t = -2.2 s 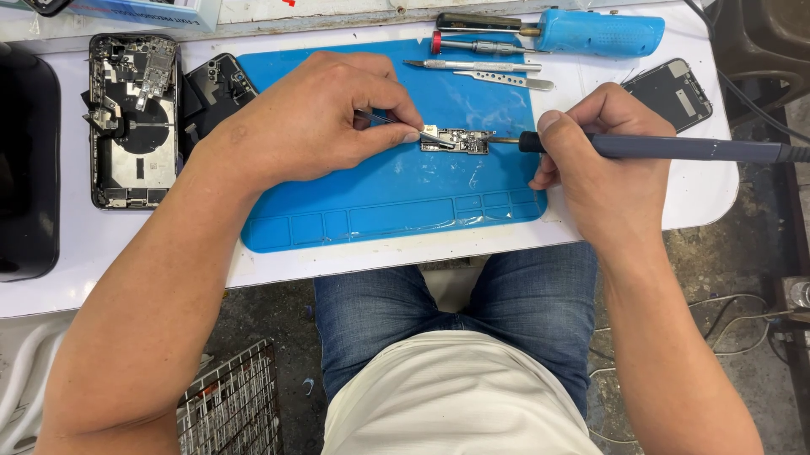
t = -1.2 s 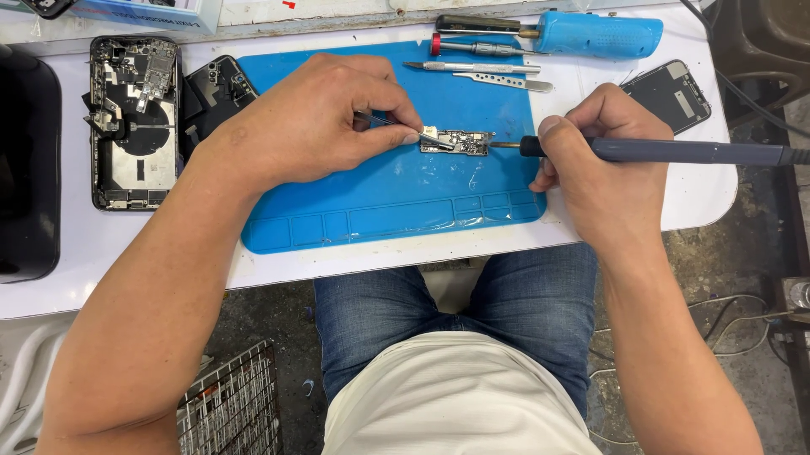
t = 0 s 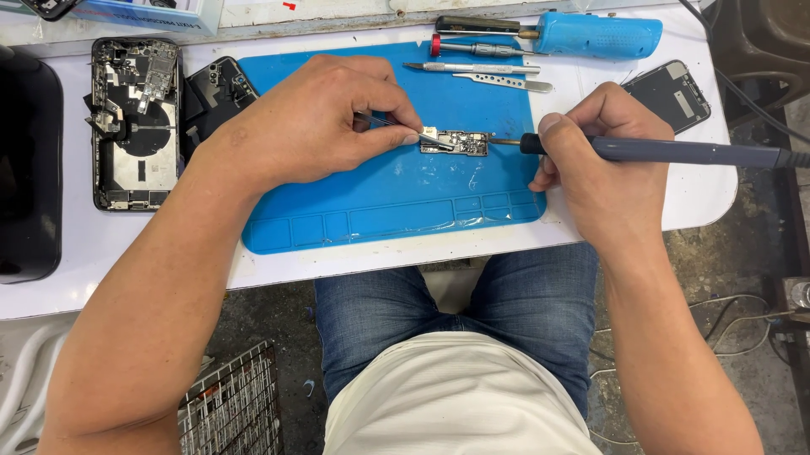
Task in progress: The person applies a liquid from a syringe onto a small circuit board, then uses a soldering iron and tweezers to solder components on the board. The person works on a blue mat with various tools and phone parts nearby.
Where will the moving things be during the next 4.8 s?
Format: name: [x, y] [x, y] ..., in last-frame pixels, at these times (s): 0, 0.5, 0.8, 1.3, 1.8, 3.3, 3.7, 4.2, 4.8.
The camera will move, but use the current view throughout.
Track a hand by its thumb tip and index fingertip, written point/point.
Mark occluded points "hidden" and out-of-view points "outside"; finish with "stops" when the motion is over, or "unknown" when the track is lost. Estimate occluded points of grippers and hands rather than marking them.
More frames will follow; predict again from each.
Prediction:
dark gray soldering iron: [645, 150] [643, 146] [643, 146] [641, 145] [640, 146] [636, 162] [635, 165] [632, 169] [610, 200]
right hand: [547, 119]/[560, 150] [546, 116]/[561, 149] [544, 115]/[557, 149] [542, 114]/[554, 146] [538, 114]/[553, 147] [541, 117]/[553, 146] [542, 117]/[554, 149] [542, 118]/[553, 150] [534, 141]/[548, 161]

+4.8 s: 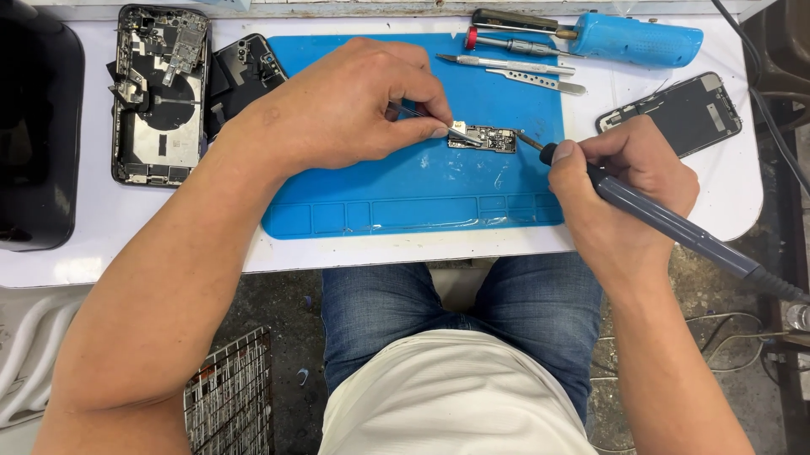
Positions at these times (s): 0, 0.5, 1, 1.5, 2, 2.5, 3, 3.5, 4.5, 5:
dark gray soldering iron: [643, 209] [631, 209] [634, 210] [637, 207] [637, 203] [638, 199] [644, 195] [650, 189] [652, 168] [651, 173]
right hand: [568, 143]/[581, 165] [562, 147]/[578, 166] [566, 146]/[579, 168] [565, 144]/[580, 167] [566, 143]/[580, 166] [566, 136]/[580, 163] [568, 130]/[580, 161] [572, 127]/[582, 161] [563, 115]/[578, 150] [553, 127]/[572, 146]

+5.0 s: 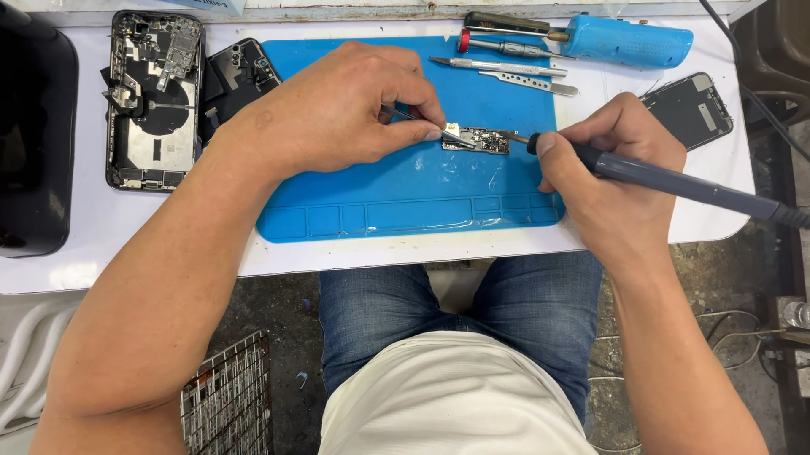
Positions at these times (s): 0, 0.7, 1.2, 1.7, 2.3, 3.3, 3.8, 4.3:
dark gray soldering iron: [642, 173] [639, 167] [662, 167] [660, 184] [658, 189] [649, 179] stops
right hand: [545, 128]/[564, 147] [543, 121]/[561, 149] [575, 113]/[583, 140] [569, 122]/[589, 152] [568, 124]/[583, 153] [555, 123]/[570, 161] stops

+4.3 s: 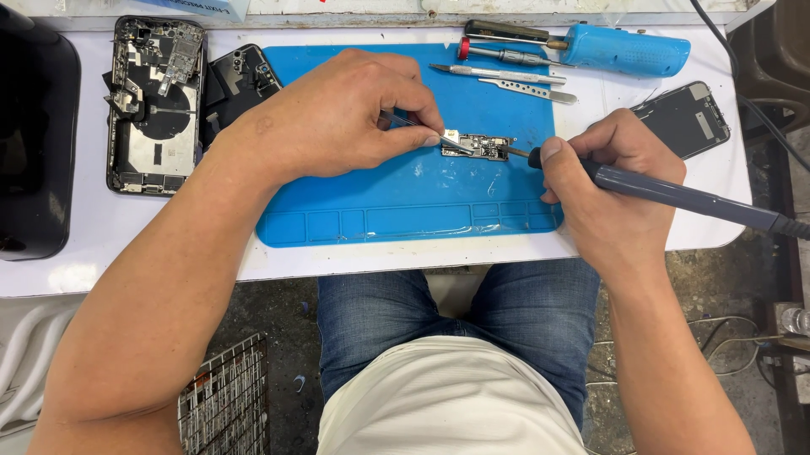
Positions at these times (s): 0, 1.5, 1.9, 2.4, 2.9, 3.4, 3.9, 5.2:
dark gray soldering iron: [643, 187] [641, 182] [642, 176] [641, 165] [637, 158] stops
right hand: [552, 134]/[567, 168] [548, 131]/[565, 162] [547, 129]/[565, 158] [536, 121]/[555, 153] [533, 114]/[538, 149] [530, 112]/[545, 146] stops

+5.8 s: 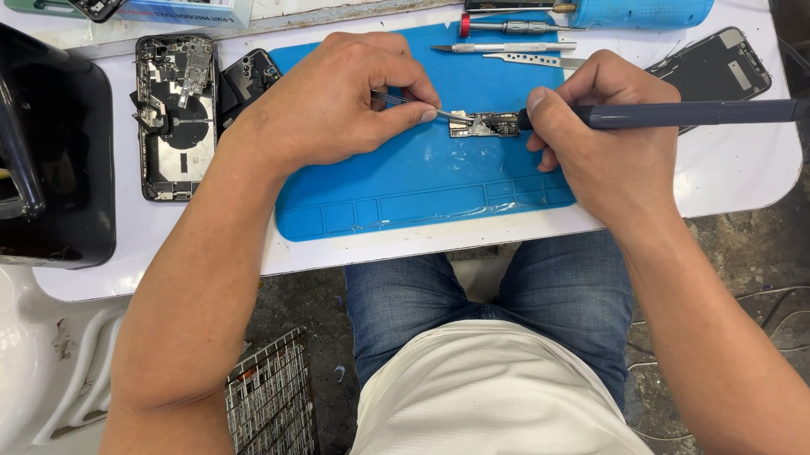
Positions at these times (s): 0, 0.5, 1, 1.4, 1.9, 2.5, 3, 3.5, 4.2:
right hand: [533, 87]/[553, 120] [535, 87]/[552, 116] [540, 85]/[555, 116] [544, 84]/[559, 114] stops

